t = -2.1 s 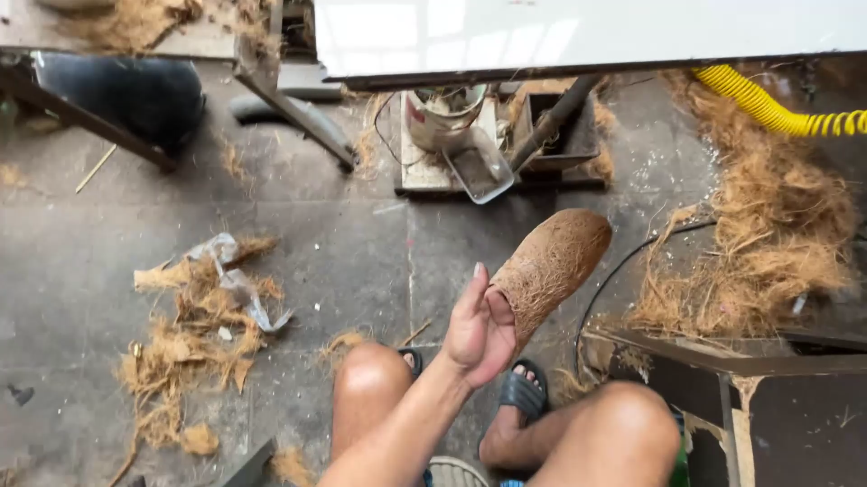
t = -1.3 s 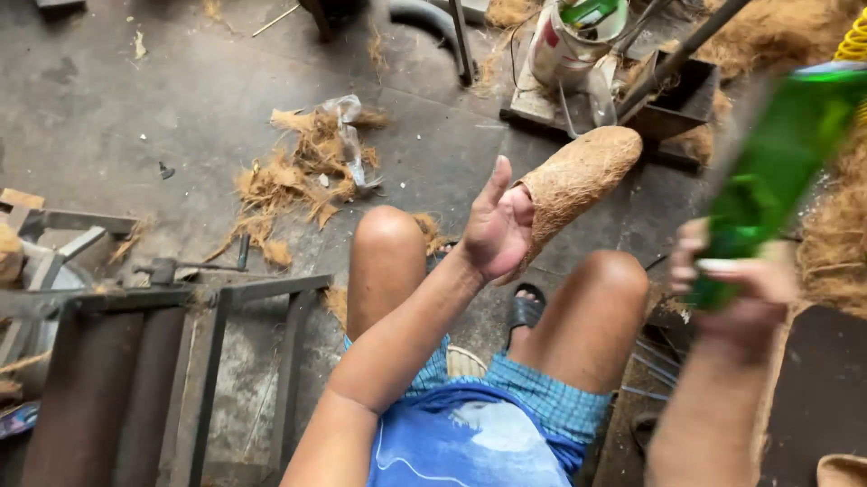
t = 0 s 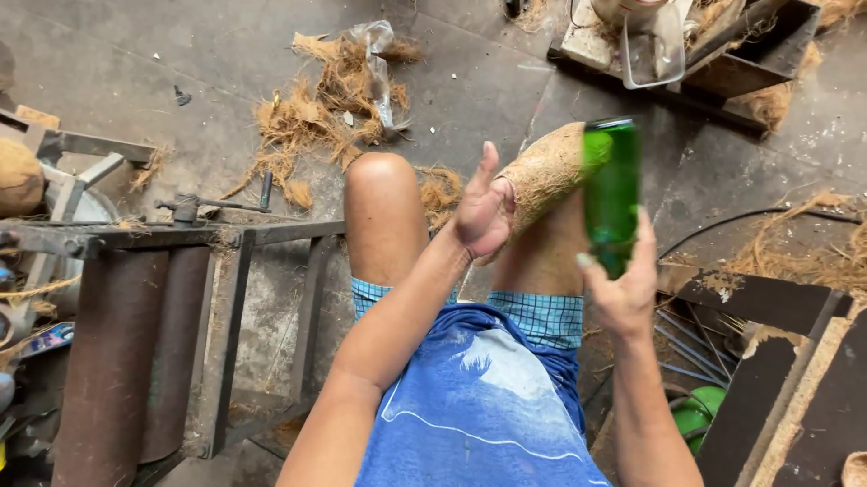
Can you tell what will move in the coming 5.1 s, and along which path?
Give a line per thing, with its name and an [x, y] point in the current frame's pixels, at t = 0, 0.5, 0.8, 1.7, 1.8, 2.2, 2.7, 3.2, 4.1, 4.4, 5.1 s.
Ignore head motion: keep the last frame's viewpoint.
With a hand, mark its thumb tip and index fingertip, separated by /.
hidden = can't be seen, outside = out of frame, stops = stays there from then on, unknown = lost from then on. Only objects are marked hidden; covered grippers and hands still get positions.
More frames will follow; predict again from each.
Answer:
coconut fiber slipper: [545, 176] [564, 179] [552, 182] [548, 182] [554, 181] [581, 179] [569, 200] [607, 179] [549, 169] [536, 167] [532, 174]
green glass bottle: [611, 193] [664, 197] [610, 201] [582, 200] [591, 192] [705, 179] [722, 159] [559, 193] [601, 189] [681, 184] [597, 198]
left hand: [491, 151]/[535, 183] [565, 172]/[567, 193] [544, 189]/[543, 199] [480, 140]/[570, 157] [485, 142]/[571, 158] [569, 182]/[579, 177] [539, 170]/[553, 185] [511, 138]/[577, 180] [557, 217]/[542, 226] [548, 214]/[512, 221] [546, 225]/[545, 202]
right hand: [585, 257]/[643, 205] [613, 260]/[682, 213] [585, 262]/[642, 220] [576, 265]/[645, 220] [582, 270]/[620, 230] [622, 240]/[651, 221] [635, 211]/[678, 209] [570, 278]/[563, 239] [587, 270]/[625, 227] [638, 257]/[699, 208] [620, 254]/[605, 236]

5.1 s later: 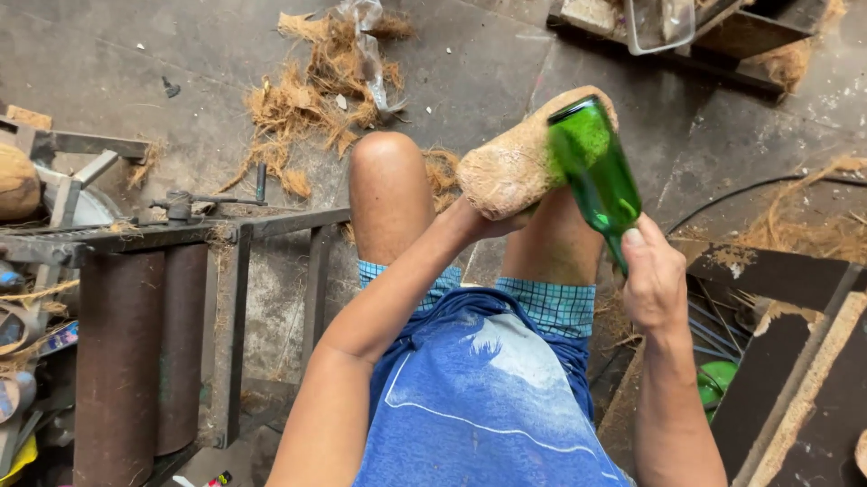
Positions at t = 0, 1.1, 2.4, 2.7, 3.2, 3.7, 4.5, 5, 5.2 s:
coconut fiber slipper: [531, 153] [579, 181] [485, 205] [491, 162] [548, 166] [540, 176] [533, 150] [570, 143] [567, 135]
green glass bottle: [597, 176] [710, 69] [541, 176] [642, 142] [697, 101] [654, 117] [577, 172] [564, 163] [676, 101]
left hand: [547, 205]/[545, 181] [507, 234]/[522, 224] [466, 141]/[507, 130] [450, 122]/[444, 104] [452, 145]/[447, 130] [460, 132]/[455, 115] [464, 145]/[470, 135] [474, 155]/[477, 126] [504, 172]/[500, 134]
right hand: [624, 233]/[607, 215] [653, 150]/[691, 126] [592, 230]/[580, 209] [588, 234]/[628, 207] [633, 191]/[682, 169] [620, 206]/[653, 184] [579, 233]/[628, 191] [562, 224]/[580, 198] [576, 163]/[632, 134]

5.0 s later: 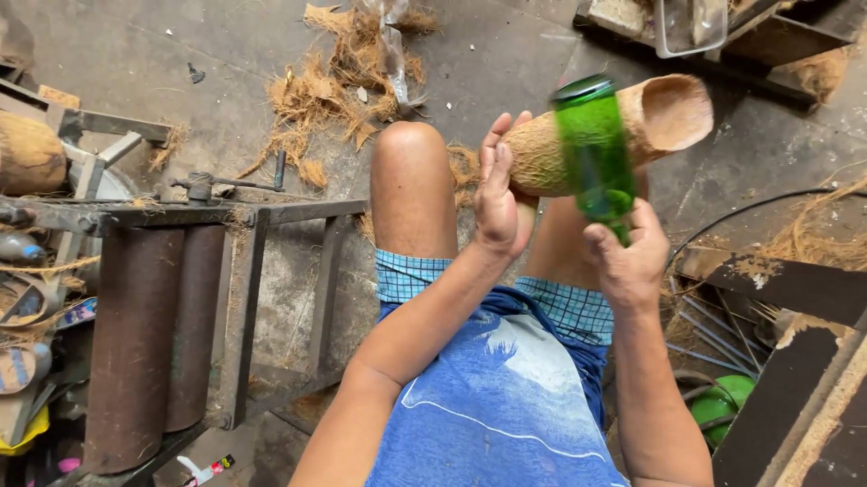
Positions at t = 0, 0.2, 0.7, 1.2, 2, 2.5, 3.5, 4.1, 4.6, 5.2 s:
coconut fiber slipper: [603, 135] [601, 126] [592, 93] [586, 100] [605, 109] [594, 138] [551, 89] [564, 109] [551, 118] [516, 91]
green glass bottle: [595, 156] [720, 93] [716, 96] [613, 159] [740, 109] [670, 123] [627, 100] [538, 137] [554, 136] [526, 149]
left hand: [502, 143]/[507, 114] [532, 162]/[531, 122] [529, 135]/[569, 137] [524, 137]/[565, 144] [555, 168]/[551, 137] [599, 155]/[584, 149] [554, 147]/[561, 117] [541, 169]/[550, 145] [529, 184]/[549, 153] [504, 122]/[506, 129]
right hand: [589, 218]/[608, 193] [608, 155]/[670, 127] [616, 172]/[673, 150] [651, 238]/[650, 188] [618, 176]/[648, 164] [626, 199]/[668, 171] [647, 184]/[690, 109] [554, 227]/[569, 160] [570, 213]/[574, 164] [566, 230]/[563, 182]

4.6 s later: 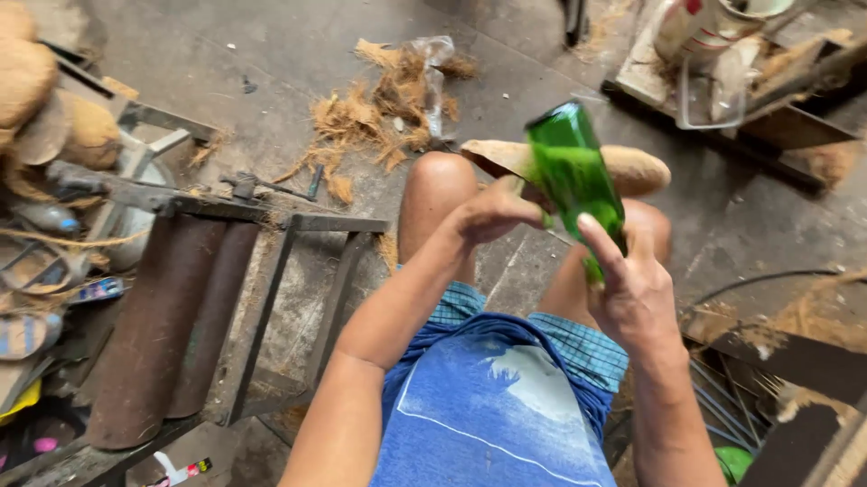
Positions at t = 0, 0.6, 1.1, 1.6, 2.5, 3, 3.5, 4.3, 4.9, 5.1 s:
coconut fiber slipper: [576, 166] [544, 139] [546, 160] [590, 159] [571, 177] [533, 199] [561, 180] [541, 178] [566, 190] [559, 206]
green glass bottle: [577, 183] [550, 192] [574, 169] [547, 185] [725, 98] [571, 188] [562, 197] [613, 189] [753, 130] [721, 125]
left hand: [549, 224]/[570, 198] [530, 165]/[531, 172] [527, 167]/[563, 148] [477, 136]/[574, 156] [493, 157]/[561, 164] [470, 172]/[532, 195] [462, 172]/[546, 178] [440, 169]/[526, 165] [501, 191]/[556, 211] [530, 198]/[520, 219]
right hand: [584, 255]/[594, 210] [579, 271]/[582, 226] [566, 249]/[580, 214] [558, 260]/[562, 228] [632, 180]/[679, 151] [568, 244]/[604, 200] [562, 271]/[579, 232] [594, 262]/[657, 207] [659, 204]/[744, 172] [628, 200]/[718, 164]

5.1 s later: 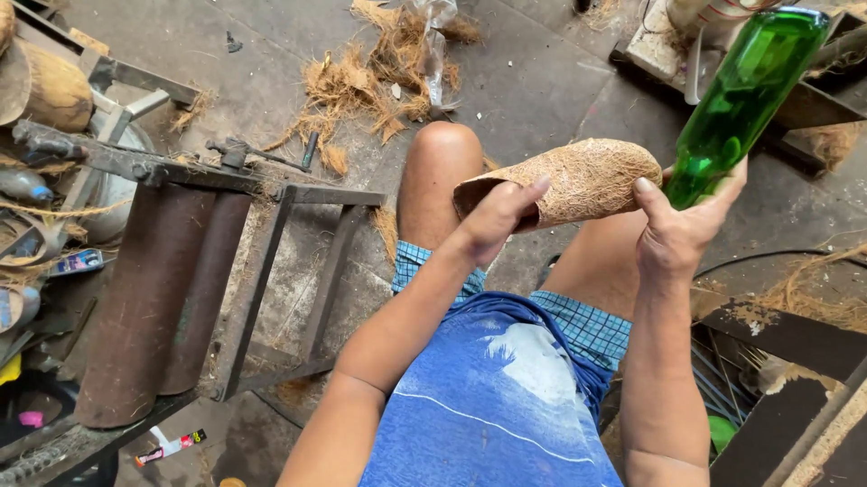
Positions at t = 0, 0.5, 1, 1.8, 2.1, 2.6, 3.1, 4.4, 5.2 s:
coconut fiber slipper: [569, 183] [566, 181] [542, 179] [523, 160] [557, 163] [624, 144] [612, 115] [562, 163] [580, 164]
green glass bottle: [742, 101] [695, 147] [653, 174] [611, 162] [659, 104] [758, 103] [694, 130] [668, 91] outside
left hand: [540, 174]/[529, 196] [511, 150]/[568, 154] [545, 215]/[568, 202] [538, 203]/[553, 149] [551, 189]/[578, 164] [565, 194]/[582, 174] [571, 159]/[549, 129] [520, 91]/[554, 86] [514, 95]/[577, 90]
right hand: [639, 178]/[735, 142] [645, 213]/[725, 173] [633, 259]/[703, 192] [599, 238]/[633, 189] [601, 156]/[611, 151] [663, 150]/[678, 141] [602, 203]/[634, 181] [607, 173]/[644, 157] outside

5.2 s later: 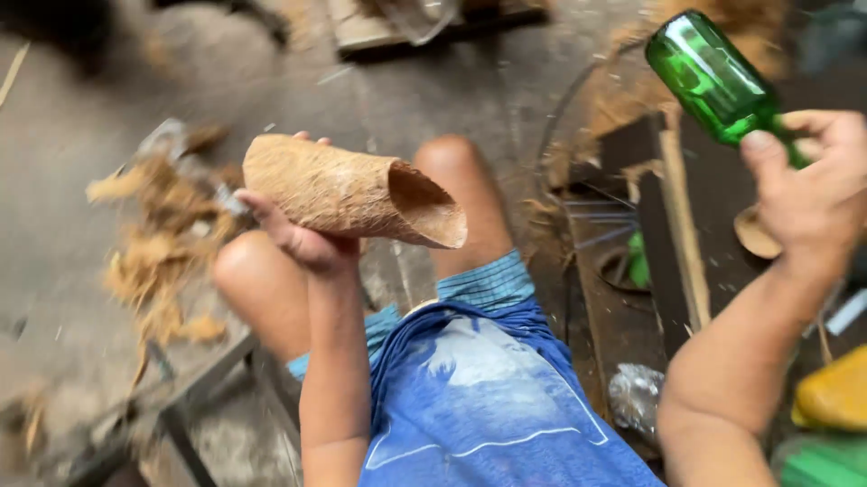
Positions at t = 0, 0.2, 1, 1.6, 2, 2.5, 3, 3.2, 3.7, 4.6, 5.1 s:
coconut fiber slipper: [352, 192] [434, 159] [521, 174] [437, 190] [386, 183] [380, 180] [347, 179] [357, 162] [612, 268] [500, 181] outside
green glass bottle: [718, 85] hidden hidden hidden [777, 167] [777, 167] [777, 167] [777, 167] [777, 167] [777, 167] hidden
left hand: [242, 197]/[292, 144] [341, 152]/[374, 102] [424, 131]/[441, 102] [335, 161]/[346, 136] [256, 176]/[267, 143] [248, 187]/[250, 151] [193, 207]/[197, 168] [221, 197]/[223, 156] [576, 253]/[599, 229] [469, 178]/[498, 133] outside

